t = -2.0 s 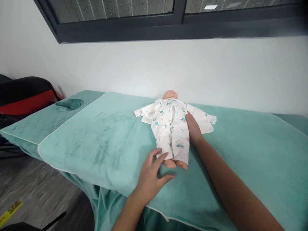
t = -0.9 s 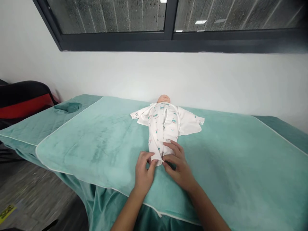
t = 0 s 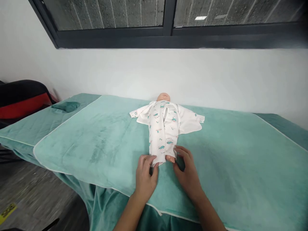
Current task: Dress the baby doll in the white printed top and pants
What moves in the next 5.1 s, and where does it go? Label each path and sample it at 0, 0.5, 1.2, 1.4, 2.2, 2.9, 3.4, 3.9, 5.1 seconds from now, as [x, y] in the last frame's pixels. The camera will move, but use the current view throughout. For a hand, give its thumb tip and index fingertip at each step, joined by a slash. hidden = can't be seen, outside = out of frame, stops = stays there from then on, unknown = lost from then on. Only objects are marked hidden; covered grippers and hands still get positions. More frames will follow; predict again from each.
left hand: [156, 164]/[157, 157] [172, 160]/[175, 152] [177, 162]/[176, 159] [177, 161]/[174, 159] [166, 158]/[168, 159] [154, 126]/[155, 122] unknown
right hand: [175, 161]/[174, 151] [177, 158]/[175, 157] [184, 163]/[180, 164] [183, 163]/[180, 164] [183, 162]/[181, 166] [179, 134]/[176, 133] [164, 129]/[163, 124] [166, 132]/[164, 126] [187, 111]/[186, 111]

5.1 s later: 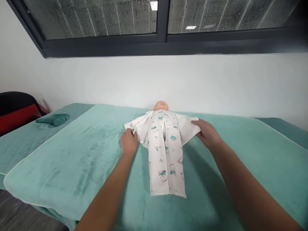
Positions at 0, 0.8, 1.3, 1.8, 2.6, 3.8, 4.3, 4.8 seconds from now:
white printed baby top: [164, 124] [157, 126] [156, 124] [159, 125] [160, 127] stops
left hand: [135, 133]/[133, 133] [140, 129]/[139, 132] [159, 139]/[159, 143] [160, 140]/[162, 141] [126, 125]/[127, 117] [161, 107]/[162, 109] [161, 108]/[163, 108] [161, 109]/[160, 106]
right hand: [190, 123]/[188, 123] [150, 117]/[151, 121] [154, 115]/[156, 112] [165, 115]/[164, 110] [165, 116]/[163, 112] [165, 108]/[164, 109] [162, 111]/[163, 109] [160, 113]/[162, 108]

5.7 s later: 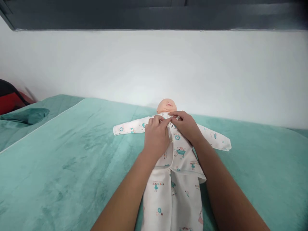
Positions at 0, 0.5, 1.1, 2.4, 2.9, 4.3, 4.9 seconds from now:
left hand: [164, 127]/[172, 120] [166, 127]/[173, 122] [165, 125]/[173, 113] [169, 115]/[169, 119] [169, 115]/[170, 119] [169, 116]/[168, 120] [169, 116]/[166, 119]

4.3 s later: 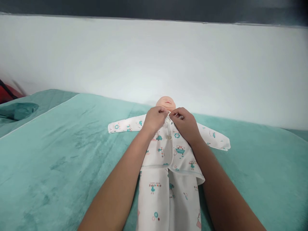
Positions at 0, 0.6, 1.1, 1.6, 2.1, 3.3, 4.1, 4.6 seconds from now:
right hand: [173, 117]/[171, 118] [173, 116]/[170, 115] [172, 115]/[171, 116] [174, 112]/[173, 112] [175, 116]/[174, 114] [173, 126]/[172, 124] stops

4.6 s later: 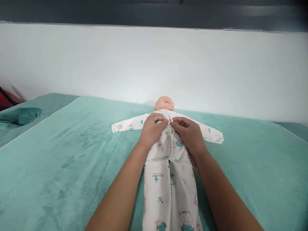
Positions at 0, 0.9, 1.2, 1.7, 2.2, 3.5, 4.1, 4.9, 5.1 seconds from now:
left hand: [167, 121]/[167, 123] [171, 121]/[170, 125] [167, 122]/[169, 124] [167, 121]/[170, 124] [161, 123]/[170, 119] [171, 136]/[169, 138] [173, 137]/[171, 139] [174, 144]/[172, 139] [171, 145]/[171, 140]
right hand: [171, 124]/[171, 121] [168, 126]/[167, 124] [166, 127]/[168, 119] [173, 126]/[171, 119] [174, 126]/[173, 121] [174, 144]/[178, 150] [176, 142]/[175, 138] [171, 147]/[172, 144] [170, 149]/[171, 143]

